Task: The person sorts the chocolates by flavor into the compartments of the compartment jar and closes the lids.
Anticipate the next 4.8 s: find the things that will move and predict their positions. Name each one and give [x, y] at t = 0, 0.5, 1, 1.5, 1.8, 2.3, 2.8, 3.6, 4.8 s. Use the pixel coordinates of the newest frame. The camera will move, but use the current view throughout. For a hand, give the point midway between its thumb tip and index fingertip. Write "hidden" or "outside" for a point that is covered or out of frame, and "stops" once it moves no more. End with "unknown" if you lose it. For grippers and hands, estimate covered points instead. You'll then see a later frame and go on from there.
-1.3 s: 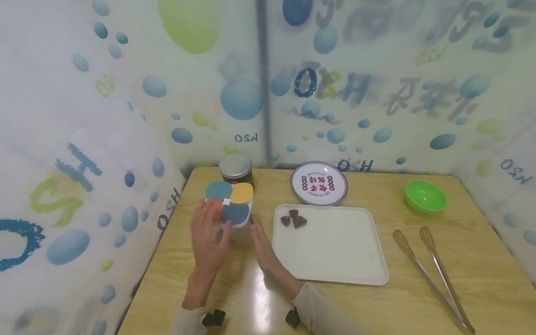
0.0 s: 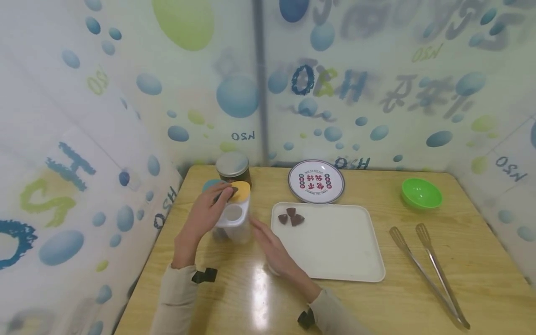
metal tongs: [429, 270] [429, 270] [429, 270] [425, 264] [424, 260] [386, 237] [330, 236] [314, 233] [271, 224]
triangular brown chocolate: [295, 221] [295, 221] [295, 221] [295, 221] [295, 221] [295, 221] [295, 221] [293, 219] [241, 202]
right hand: [251, 223] [347, 230] [431, 262] [427, 284] [429, 281] [394, 254] [339, 253] [323, 247] [279, 242]

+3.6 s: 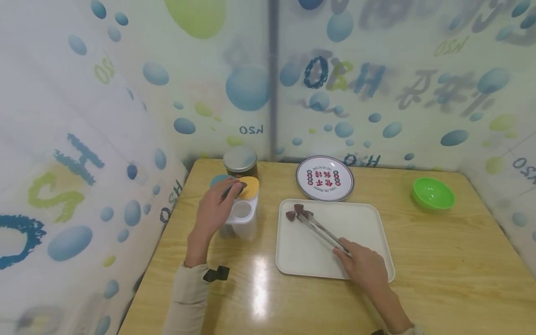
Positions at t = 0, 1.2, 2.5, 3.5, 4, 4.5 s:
metal tongs: [325, 234] [282, 224] [325, 234] [333, 236] [334, 242] [317, 242]
triangular brown chocolate: [302, 218] [250, 200] hidden hidden hidden hidden
triangular brown chocolate: [308, 214] [308, 214] [308, 214] [310, 213] [309, 212] [285, 204]
right hand: [332, 247] [288, 241] [329, 247] [337, 252] [334, 256] [321, 258]

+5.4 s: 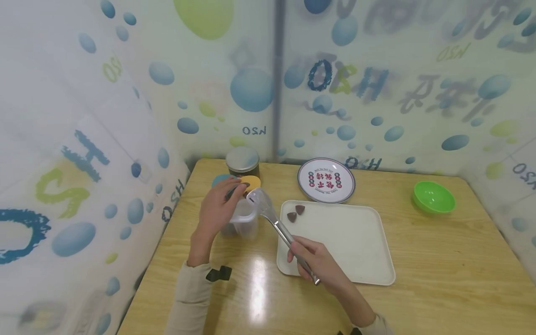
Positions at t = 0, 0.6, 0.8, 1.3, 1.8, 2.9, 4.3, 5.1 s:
metal tongs: [283, 233] [296, 232] [300, 245] [278, 277] [283, 275] [282, 225] [312, 233] [314, 234]
triangular brown chocolate: [251, 198] [253, 270] [253, 270] [253, 270] [254, 264] [251, 205] hidden hidden
right hand: [285, 250] [296, 249] [303, 258] [293, 288] [296, 285] [291, 240] [322, 246] [322, 245]

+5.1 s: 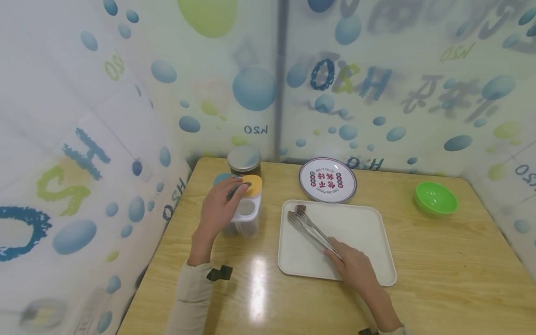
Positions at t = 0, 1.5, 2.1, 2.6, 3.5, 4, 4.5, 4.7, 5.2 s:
metal tongs: [315, 234] [280, 222] [304, 222] [317, 226] [318, 228] [318, 228] [312, 221] [305, 220] [276, 223]
triangular brown chocolate: [292, 216] [249, 203] hidden hidden hidden hidden hidden hidden hidden
triangular brown chocolate: [301, 209] [301, 209] [301, 209] [301, 209] [300, 209] [301, 208] [291, 198] [282, 197] [248, 200]
right hand: [323, 245] [289, 239] [310, 239] [322, 240] [324, 240] [325, 240] [321, 236] [314, 237] [285, 240]

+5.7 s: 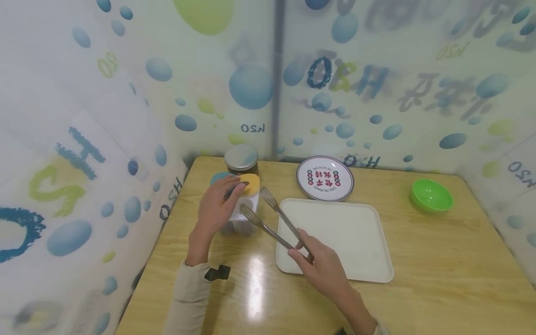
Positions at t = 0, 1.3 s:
left hand: [240, 184] [246, 194]

